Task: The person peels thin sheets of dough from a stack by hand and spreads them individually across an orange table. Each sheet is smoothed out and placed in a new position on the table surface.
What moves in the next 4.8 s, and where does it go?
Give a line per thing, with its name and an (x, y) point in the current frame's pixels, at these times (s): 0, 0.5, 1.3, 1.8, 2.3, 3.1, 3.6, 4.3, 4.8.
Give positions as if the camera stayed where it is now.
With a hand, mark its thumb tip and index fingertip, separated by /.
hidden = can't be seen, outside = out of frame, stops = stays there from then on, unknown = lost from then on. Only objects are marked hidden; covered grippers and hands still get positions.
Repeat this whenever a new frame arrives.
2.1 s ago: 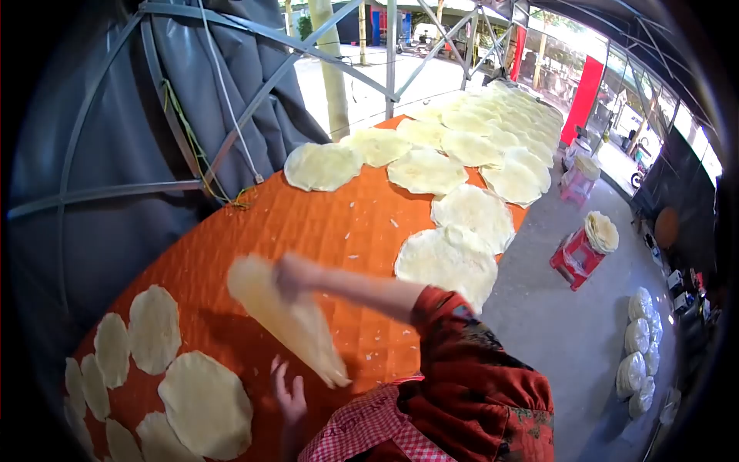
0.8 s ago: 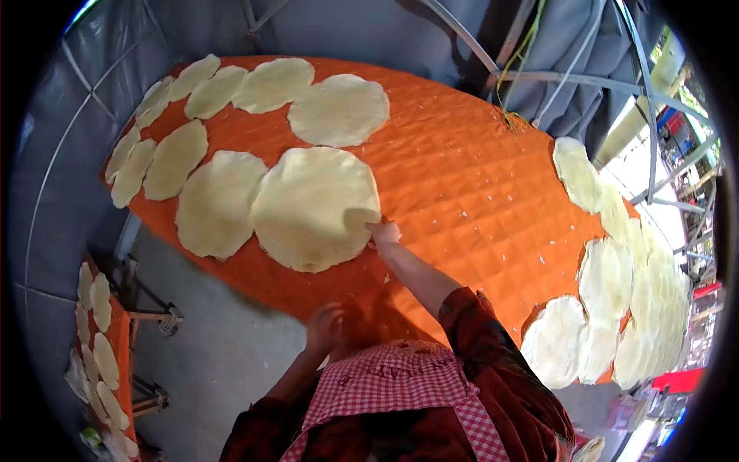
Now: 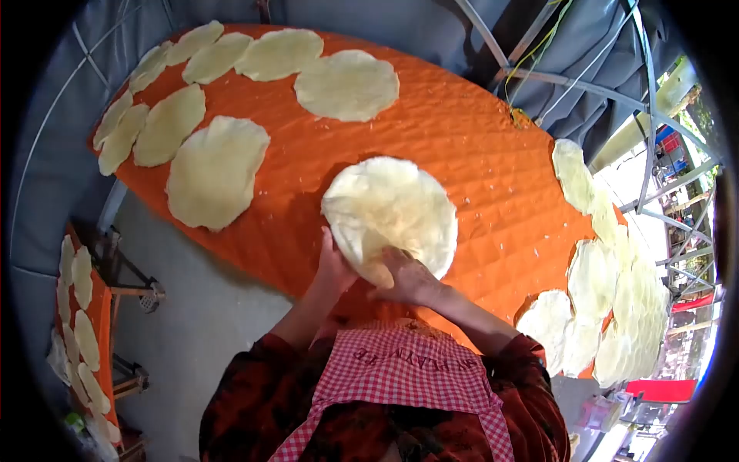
thin round dough sheet: hidden hidden (440, 217) (475, 183) (527, 126) stops
layered round dough sheet: (390, 219) (395, 225) (348, 235) (378, 240) (371, 230) (374, 229) (375, 228) (377, 229) (320, 209)
left hand: (323, 224)/(354, 213) (356, 243)/(369, 236) (295, 250)/(302, 247) (318, 255)/(335, 238) (327, 245)/(335, 237) (354, 239)/(343, 231) (373, 246)/(355, 233) (356, 228)/(344, 229) (287, 222)/(291, 226)
right hand: (379, 278)/(382, 252) (394, 242)/(392, 242) (507, 229)/(502, 226) (551, 170)/(548, 170) (451, 210)/(446, 202) (363, 246)/(357, 246) (357, 225)/(359, 227) (366, 233)/(358, 233) (443, 202)/(439, 203)

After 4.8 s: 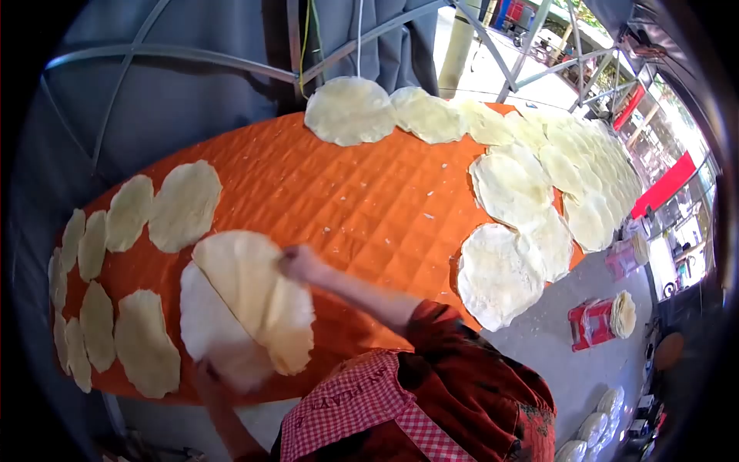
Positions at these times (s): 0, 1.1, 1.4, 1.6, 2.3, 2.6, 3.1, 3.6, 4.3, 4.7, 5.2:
thin round dough sheet: (256, 295) (453, 144) (453, 144) (453, 144) (453, 144) (453, 144) (453, 144) (453, 144) hidden hidden hidden
layered round dough sheet: (219, 329) (253, 334) (279, 318) (343, 237) (448, 224) stops
pale round dough sheet: (185, 206) (185, 206) (185, 206) (185, 206) (185, 206) (185, 208) (131, 188) (229, 237) (399, 142) stops
layered round dough sheet: (148, 343) (148, 343) (148, 343) (148, 343) (148, 343) (148, 343) (148, 343) (148, 343) (148, 343) (145, 343) (135, 332)
left hand: (203, 358)/(208, 358) (226, 354)/(227, 344) (226, 303)/(235, 299) (217, 322)/(219, 320) (212, 328)/(206, 329) (209, 328)/(204, 328) (205, 338)/(200, 333) (162, 379)/(161, 376) (164, 418)/(164, 418) (149, 418)/(148, 417) (120, 357)/(128, 345)
right hand: (281, 266)/(282, 267) (382, 265)/(372, 248) (284, 291)/(279, 282) (413, 194)/(405, 185) (288, 255)/(287, 255) (209, 216)/(211, 216) (115, 223)/(113, 217) (209, 222)/(213, 218) (185, 323)/(189, 324) (155, 320)/(157, 315) (145, 375)/(138, 368)

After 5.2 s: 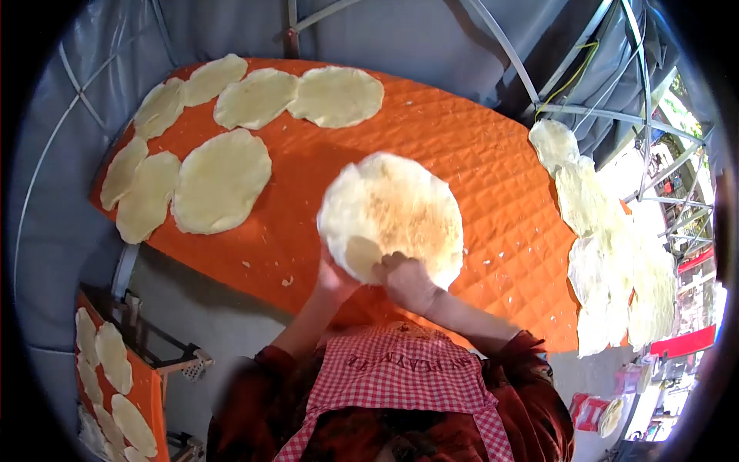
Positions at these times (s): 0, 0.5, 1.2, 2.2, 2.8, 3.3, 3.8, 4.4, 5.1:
layered round dough sheet: (391, 222) (413, 252) (414, 258) (373, 238) (345, 250) (407, 246) (546, 226) (543, 243) (577, 225)
thin round dough sheet: hidden hidden hidden (448, 242) (534, 282) (563, 312) stops
left hand: (331, 239)/(361, 231) (368, 257)/(386, 256) (375, 269)/(379, 265) (342, 240)/(344, 237) (309, 232)/(313, 227) (437, 218)/(433, 210) (366, 236)/(364, 232) (319, 211)/(313, 207) (333, 183)/(329, 179)
right hand: (389, 278)/(382, 267) (381, 264)/(385, 259) (407, 260)/(404, 266) (497, 249)/(493, 248) (584, 307)/(584, 308) (483, 298)/(496, 267) (602, 241)/(605, 235) (525, 250)/(533, 243) (568, 234)/(571, 228)

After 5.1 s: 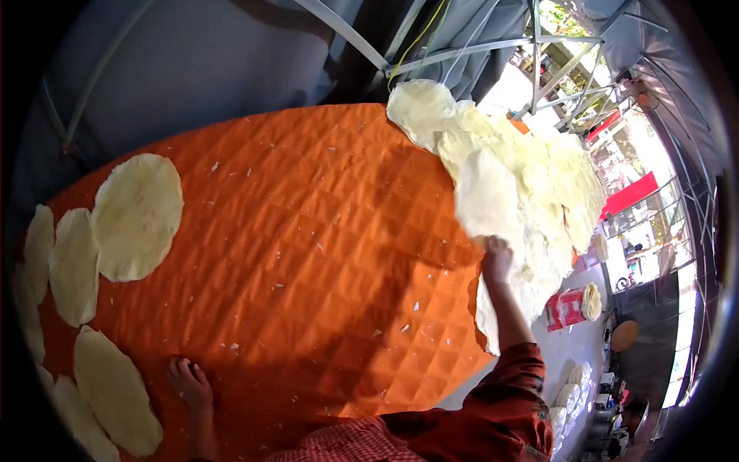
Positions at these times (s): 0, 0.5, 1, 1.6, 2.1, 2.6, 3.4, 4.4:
layered round dough sheet: (487, 199) (470, 214) stops
layered round dough sheet: (137, 216) (134, 218) (84, 238) (201, 400) (219, 395) (220, 394) (206, 410) (205, 416)
thin round dough sheet: hidden hidden hidden hidden hidden hidden (338, 332) (346, 143)
left hand: (193, 366)/(186, 363) (190, 366)/(182, 361) (179, 376)/(175, 369) (159, 438)/(177, 422) (177, 439)/(191, 422) (190, 440)/(194, 422) (161, 459)/(162, 445) (174, 459)/(175, 446)
right hand: (490, 246)/(491, 236) (176, 221)/(180, 223) (63, 276)/(64, 274) (210, 458)/(197, 435) (219, 436)/(221, 426) (215, 444)/(214, 432) (364, 331)/(360, 323) outside/(187, 442)

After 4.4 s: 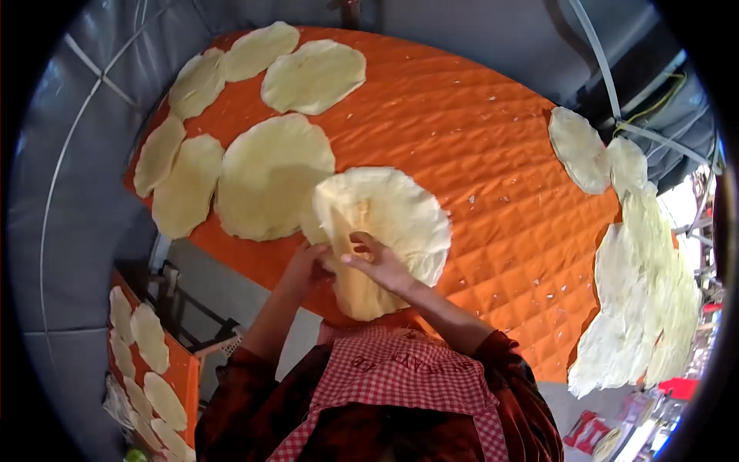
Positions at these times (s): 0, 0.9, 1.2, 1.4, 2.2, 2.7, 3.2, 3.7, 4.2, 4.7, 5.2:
layered round dough sheet: (379, 239) (342, 231) (348, 238) (338, 245) (338, 240) (344, 240) (350, 238) (350, 240) (355, 244) (323, 218) (332, 242)
thin round dough sheet: hidden (472, 234) (485, 237) (416, 197) hidden hidden hidden hidden hidden (428, 227) (506, 296)
left hand: (323, 243)/(329, 238) (280, 241)/(279, 229) (295, 238)/(300, 225) (310, 236)/(321, 227) (290, 235)/(301, 231) (296, 226)/(309, 228) (309, 236)/(320, 232) (310, 228)/(321, 223) (324, 241)/(326, 226) (265, 214)/(276, 209) (268, 211)/(280, 210)
right hand: (350, 258)/(358, 239) (529, 254)/(526, 253) (541, 234)/(538, 236) (389, 247)/(378, 240) (290, 229)/(305, 232) (297, 236)/(314, 230) (330, 232)/(332, 227) (319, 233)/(326, 234) (326, 244)/(330, 238) (477, 242)/(476, 235) (565, 321)/(561, 323)

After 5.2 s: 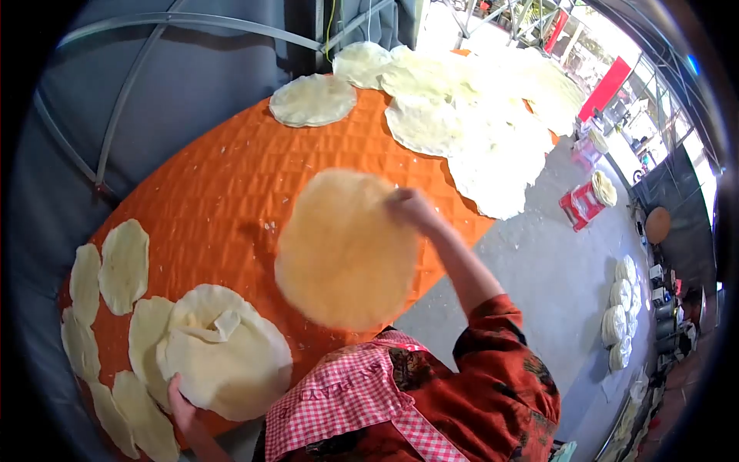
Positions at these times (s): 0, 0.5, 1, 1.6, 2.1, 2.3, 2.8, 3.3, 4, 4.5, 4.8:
layered round dough sheet: (226, 352) (212, 328) (202, 298) (208, 326) (201, 329) (199, 331) (222, 348) (240, 339) (236, 338) (214, 299) (234, 121)
thin round dough sheet: (348, 248) (427, 220) stops
thin round dough sheet: hidden hidden hidden hidden hidden hidden (233, 277) (234, 220) (397, 156) (388, 158) (388, 158)
left hand: (175, 376)/(182, 368) (168, 320)/(170, 308) (211, 364)/(210, 352) (209, 385)/(216, 366) (207, 377)/(214, 362) (210, 374)/(213, 361) (216, 379)/(215, 374) (223, 389)/(225, 385) (232, 393)/(229, 382) (184, 318)/(188, 309) (232, 322)/(226, 321)
right hand: (391, 208)/(393, 212) (394, 240)/(396, 227) (275, 276)/(272, 270) (237, 350)/(230, 348) (221, 367)/(215, 363) (216, 371)/(211, 364) (220, 244)/(224, 241) (224, 262)/(225, 262) (433, 165)/(439, 161) (211, 285)/(205, 277) (288, 89)/(282, 91)

